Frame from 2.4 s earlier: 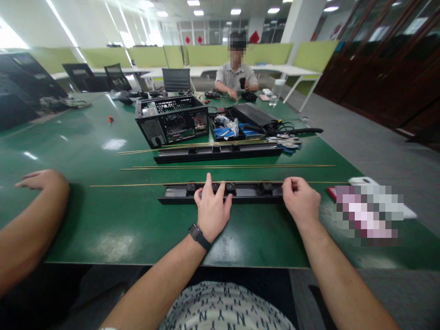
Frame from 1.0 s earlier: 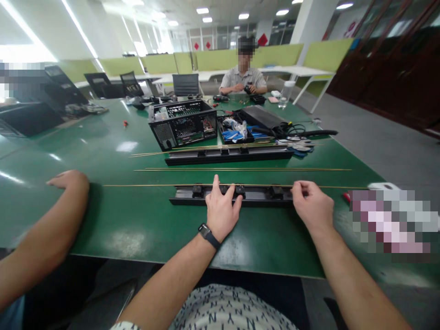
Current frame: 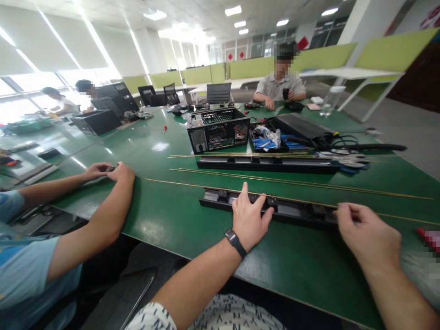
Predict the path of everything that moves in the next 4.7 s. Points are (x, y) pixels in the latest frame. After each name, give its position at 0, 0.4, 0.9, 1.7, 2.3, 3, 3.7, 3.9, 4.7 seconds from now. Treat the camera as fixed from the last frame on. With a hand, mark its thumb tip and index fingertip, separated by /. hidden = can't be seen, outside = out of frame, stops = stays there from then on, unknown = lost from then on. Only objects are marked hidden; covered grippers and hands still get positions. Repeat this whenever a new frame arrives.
left hand: (271, 209)/(266, 196) (270, 208)/(265, 197) (273, 210)/(265, 196) (265, 206)/(264, 197) (255, 206)/(262, 198) (254, 207)/(263, 198) (250, 207)/(259, 198) (249, 206)/(258, 198) (247, 204)/(255, 197)

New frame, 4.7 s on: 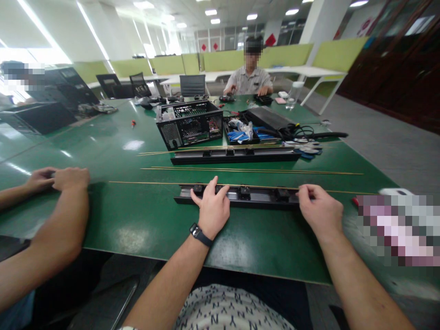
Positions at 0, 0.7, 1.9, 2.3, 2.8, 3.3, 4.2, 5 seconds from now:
left hand: (223, 196)/(230, 188) (223, 193)/(229, 188) (226, 194)/(232, 188) (228, 194)/(232, 190) (238, 197)/(235, 189) stops
right hand: (303, 188)/(299, 189) (302, 188)/(299, 189) (302, 188)/(299, 189) (299, 188)/(296, 188) (294, 190)/(290, 188) (294, 189)/(292, 187) (303, 188)/(302, 189) (302, 188)/(299, 189)

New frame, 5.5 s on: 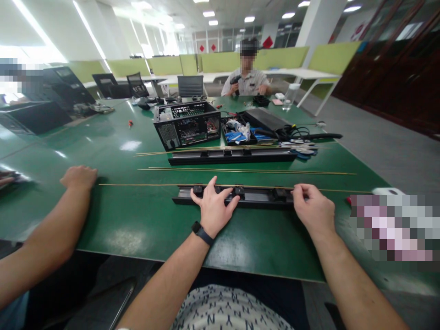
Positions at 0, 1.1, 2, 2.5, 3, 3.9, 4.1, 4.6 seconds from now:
long thin brass rod: (224, 185) (225, 185) (221, 186) (215, 185) stops

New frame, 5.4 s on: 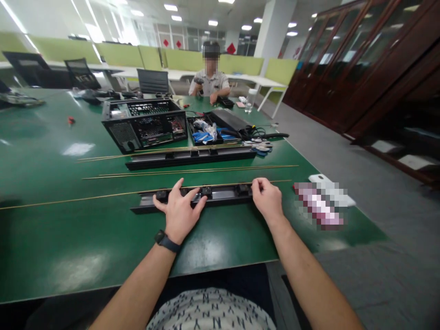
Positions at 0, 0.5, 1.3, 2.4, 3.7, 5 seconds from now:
long thin brass rod: (179, 188) (178, 188) (181, 188) (187, 188) stops
left hand: (201, 196)/(199, 190) (201, 196)/(197, 191) (202, 196)/(197, 191) (203, 196)/(197, 193) (204, 197)/(198, 202) (207, 198)/(201, 198)

